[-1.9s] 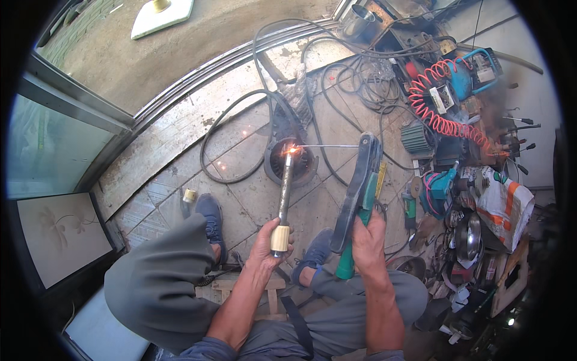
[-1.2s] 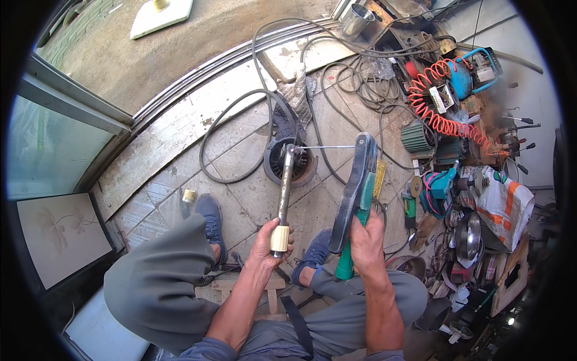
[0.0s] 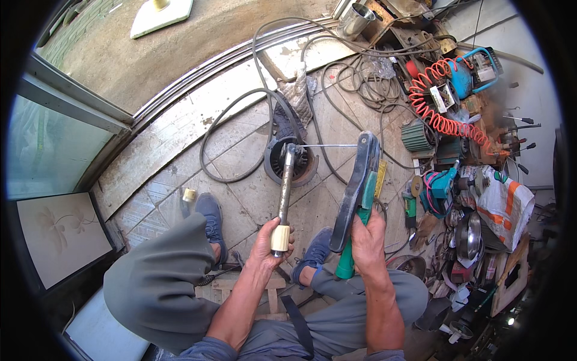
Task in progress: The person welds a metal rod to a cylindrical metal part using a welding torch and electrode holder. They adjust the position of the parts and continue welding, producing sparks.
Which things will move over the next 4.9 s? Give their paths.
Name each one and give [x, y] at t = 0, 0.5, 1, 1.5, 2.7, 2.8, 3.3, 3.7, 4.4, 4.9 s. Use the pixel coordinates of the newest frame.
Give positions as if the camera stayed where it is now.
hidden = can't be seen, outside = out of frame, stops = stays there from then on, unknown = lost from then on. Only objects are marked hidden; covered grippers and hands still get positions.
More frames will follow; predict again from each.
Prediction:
green and black electrode holder with welding electrode: [361, 199] [361, 199] [361, 199] [361, 198] [361, 198] [361, 198] [361, 200] [363, 201] [358, 204] [353, 209]

